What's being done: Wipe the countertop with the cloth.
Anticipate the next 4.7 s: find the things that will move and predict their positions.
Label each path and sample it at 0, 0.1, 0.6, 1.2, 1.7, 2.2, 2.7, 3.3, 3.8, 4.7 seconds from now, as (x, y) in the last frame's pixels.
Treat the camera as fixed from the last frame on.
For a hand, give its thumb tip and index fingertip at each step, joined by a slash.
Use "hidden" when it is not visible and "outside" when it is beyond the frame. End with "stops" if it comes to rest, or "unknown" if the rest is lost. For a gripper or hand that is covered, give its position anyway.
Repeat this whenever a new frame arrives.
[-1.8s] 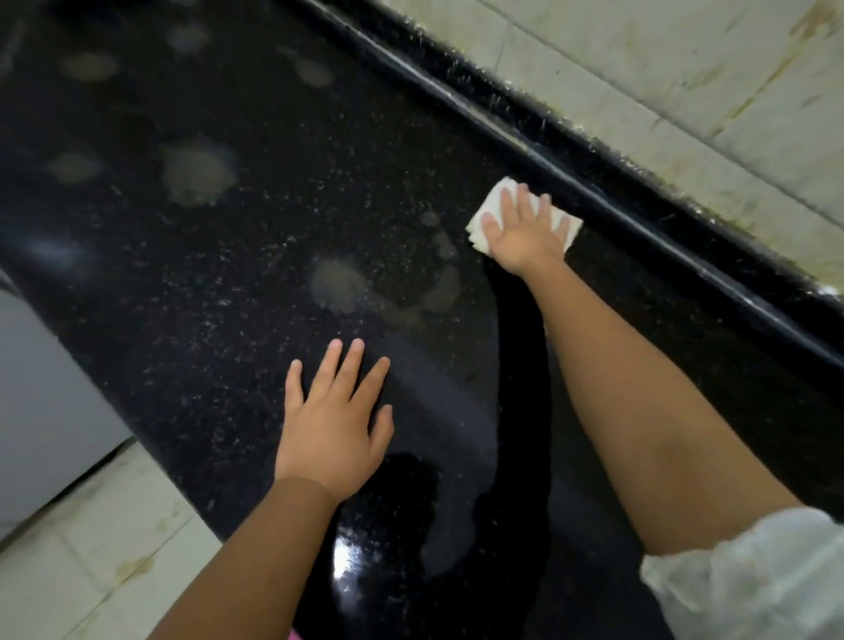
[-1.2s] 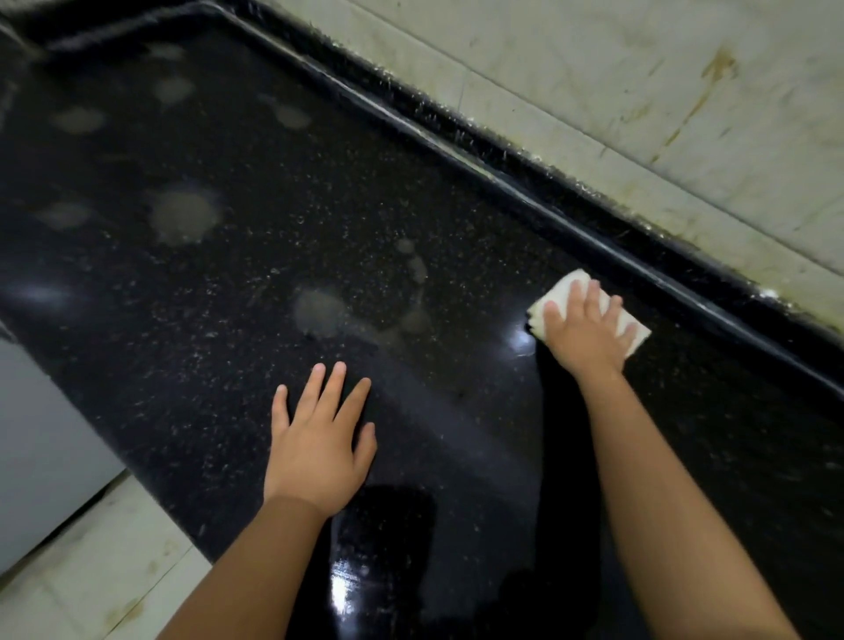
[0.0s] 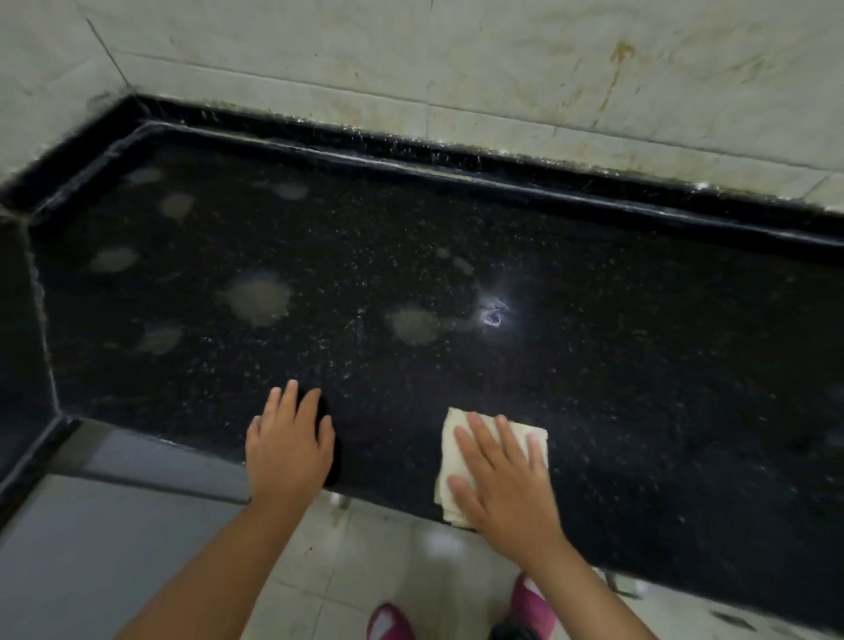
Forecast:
folded white cloth: (491, 468) (547, 477) (463, 445) (439, 441) (438, 423) (507, 339) (503, 415) (441, 472) (408, 368) (437, 410)
left hand: (323, 413)/(311, 384) (306, 406)/(296, 374) (310, 405)/(305, 371) (311, 409)/(305, 397) (309, 411)/(303, 398) (308, 411)/(303, 393) (307, 394)/(303, 394) (305, 406)/(302, 390) (305, 407)/(303, 390) (309, 414)/(303, 408)
right hand: (457, 457)/(464, 450) (505, 469)/(517, 443) (420, 434)/(458, 392) (416, 436)/(441, 439) (404, 414)/(436, 381) (469, 323)/(493, 301) (463, 410)/(468, 386) (402, 472)/(403, 438) (373, 362)/(389, 340) (399, 398)/(404, 396)

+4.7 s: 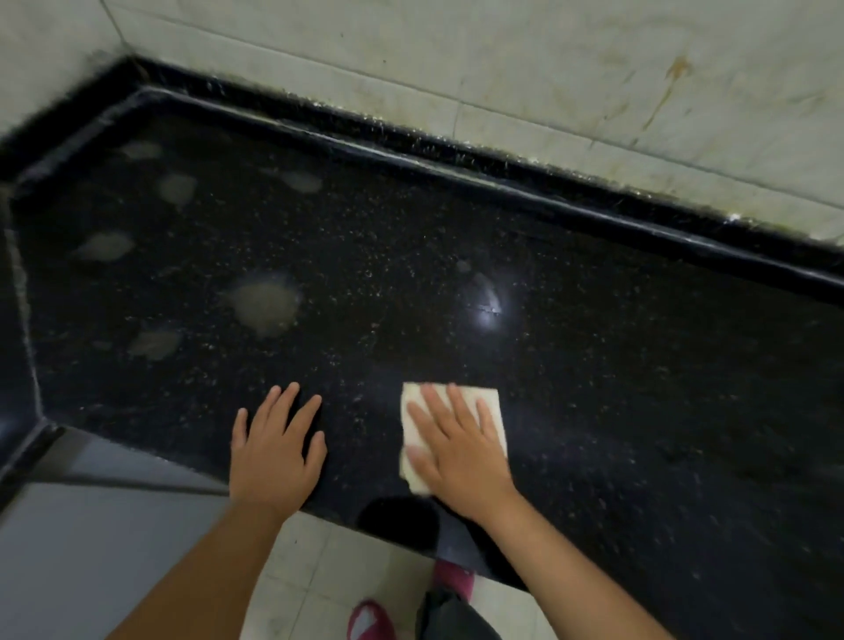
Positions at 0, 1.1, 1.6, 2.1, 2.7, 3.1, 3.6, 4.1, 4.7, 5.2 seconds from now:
folded white cloth: (452, 438) (614, 291) (473, 290) (546, 227) (510, 336) (509, 273) (535, 432) (462, 440) (394, 481) (237, 423)
left hand: (318, 437)/(309, 424) (398, 322)/(376, 305) (399, 321)/(380, 298) (396, 324)/(376, 315) (396, 322)/(374, 310) (395, 322)/(378, 302) (396, 323)/(381, 295) (223, 453)/(222, 423) (148, 415)/(172, 415) (142, 419)/(157, 404)
right hand: (415, 426)/(416, 418) (578, 281)/(581, 262) (439, 287)/(433, 262) (516, 216)/(530, 200) (480, 342)/(470, 336) (476, 266)/(481, 240) (501, 425)/(494, 416) (420, 417)/(447, 382) (347, 471)/(378, 431) (169, 417)/(216, 386)

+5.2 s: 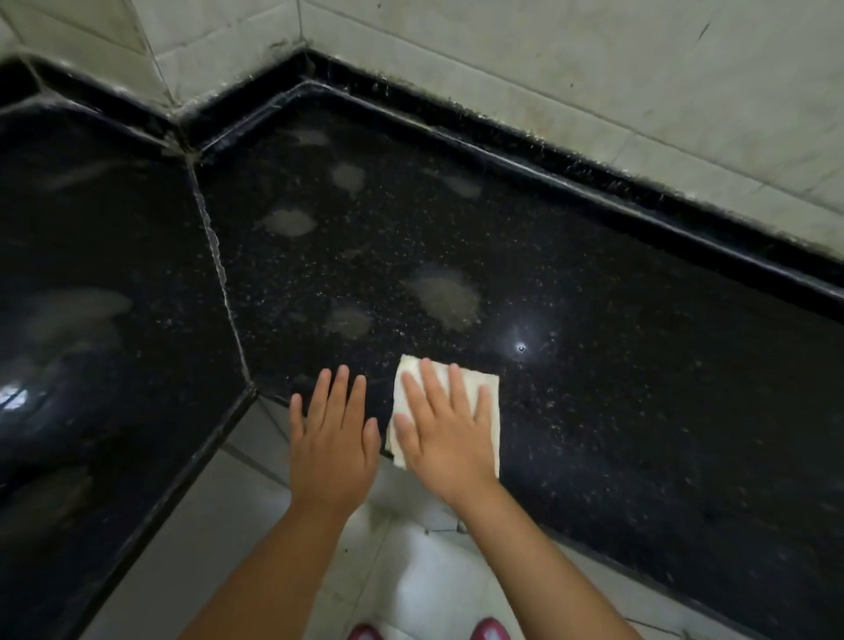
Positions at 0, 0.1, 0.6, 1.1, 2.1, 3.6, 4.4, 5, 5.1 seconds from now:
folded white cloth: (444, 416) (465, 450) (578, 356) (609, 393) (533, 266) (561, 296) (509, 326) (631, 303) (601, 273)
left hand: (368, 398)/(348, 385) (367, 397)/(347, 380) (364, 416)/(349, 383) (376, 391)/(357, 378) (400, 391)/(376, 371) (404, 394)/(378, 379) (401, 395)/(375, 378) (416, 392)/(394, 369) (435, 373)/(418, 349)
right hand: (397, 400)/(405, 375) (427, 437)/(426, 424) (543, 336)/(557, 313) (568, 392)/(560, 365) (500, 259)/(504, 236) (524, 288)/(528, 260) (474, 326)/(470, 290) (601, 294)/(601, 271) (570, 263)/(575, 242)

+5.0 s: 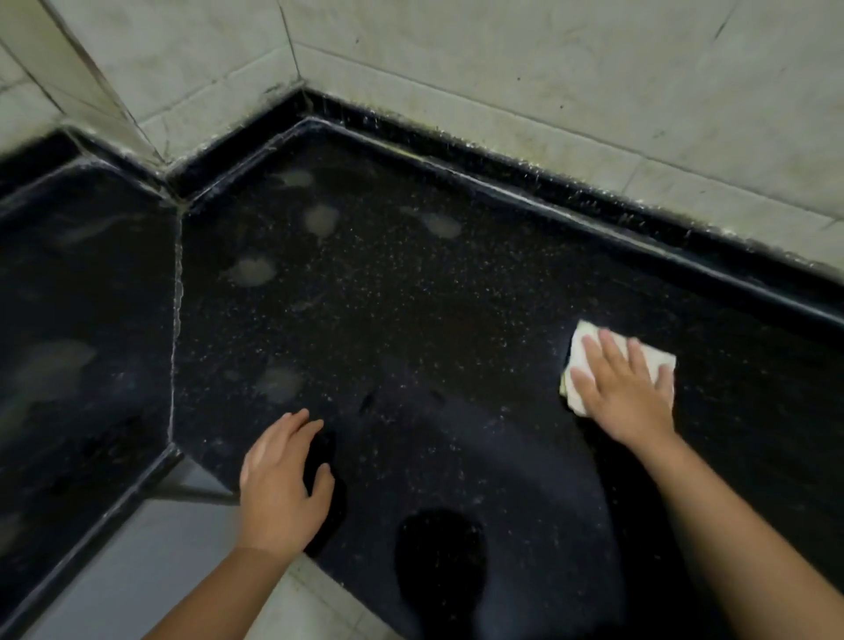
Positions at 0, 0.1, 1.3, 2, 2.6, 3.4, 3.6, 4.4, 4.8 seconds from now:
folded white cloth: (617, 373) (587, 330) (538, 341) (484, 249) (543, 255) (567, 328) (521, 393) (257, 443) (367, 377)
left hand: (322, 469)/(316, 435) (347, 449)/(342, 417) (411, 337)/(398, 308) (413, 345)/(397, 325) (413, 346)/(397, 330) (414, 344)/(402, 312) (416, 339)/(407, 304) (148, 434)/(136, 392) (150, 427)/(129, 388)
right hand: (576, 360)/(586, 328) (545, 318)/(561, 290) (512, 356)/(495, 315) (451, 244)/(462, 221) (508, 251)/(521, 228) (526, 315)/(543, 287) (476, 382)/(496, 345) (181, 457)/(256, 392) (326, 363)/(353, 329)

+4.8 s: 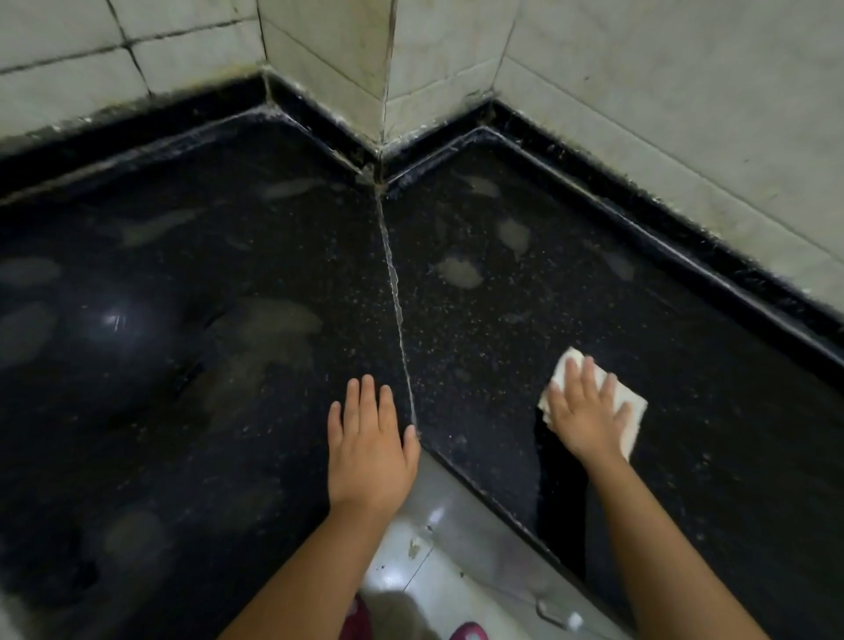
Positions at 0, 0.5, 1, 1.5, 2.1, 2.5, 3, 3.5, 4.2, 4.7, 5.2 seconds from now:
folded white cloth: (593, 405) (564, 496) (457, 387) (673, 428) (548, 421) (573, 325) (638, 456) (602, 375) (637, 269) (714, 315) (600, 278)
left hand: (410, 416)/(380, 371) (408, 410)/(381, 371) (401, 422)/(375, 398) (404, 424)/(377, 408) (401, 419)/(373, 405) (399, 422)/(373, 407) (398, 420)/(372, 406) (520, 346)/(500, 346) (572, 331)/(538, 306) (553, 336)/(525, 319) (551, 335)/(526, 317)
right hand: (552, 383)/(568, 354) (520, 491)/(511, 444) (416, 371)/(419, 340) (636, 404)/(648, 376) (507, 421)/(496, 400) (538, 308)/(551, 287) (604, 442)/(584, 402) (572, 362)/(552, 345) (614, 249)/(622, 236) (681, 302)/(686, 284) (575, 269)/(570, 246)

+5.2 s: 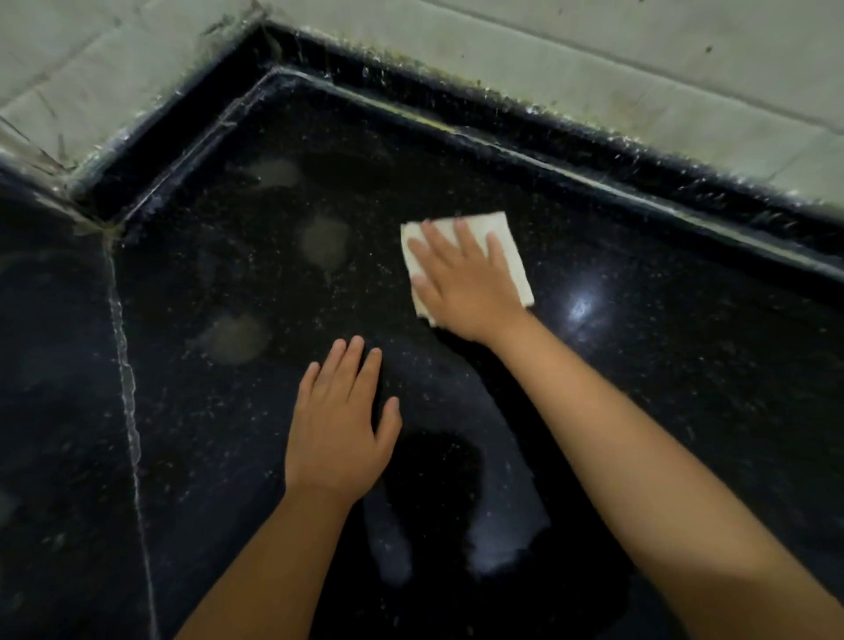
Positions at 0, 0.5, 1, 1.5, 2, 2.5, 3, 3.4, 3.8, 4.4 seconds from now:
folded white cloth: (464, 267) (571, 261) (612, 381) (515, 347) (457, 265) (270, 441) (313, 277) (374, 404) (342, 195) (455, 237)
left hand: (386, 394)/(363, 363) (392, 398)/(367, 364) (399, 396)/(371, 347) (395, 383)/(374, 327) (232, 459)/(245, 435) (136, 464)/(103, 399) (155, 438)/(99, 384) (153, 434)/(98, 382) (151, 437)/(97, 384) (151, 292)/(116, 256)
right hand: (416, 268)/(412, 227) (519, 252)/(523, 217) (561, 393)/(539, 327) (459, 358)/(449, 300) (405, 259)/(424, 221) (203, 484)/(236, 404) (259, 282)/(278, 238) (318, 432)/(335, 383) (291, 200)/(312, 165) (400, 235)/(426, 197)

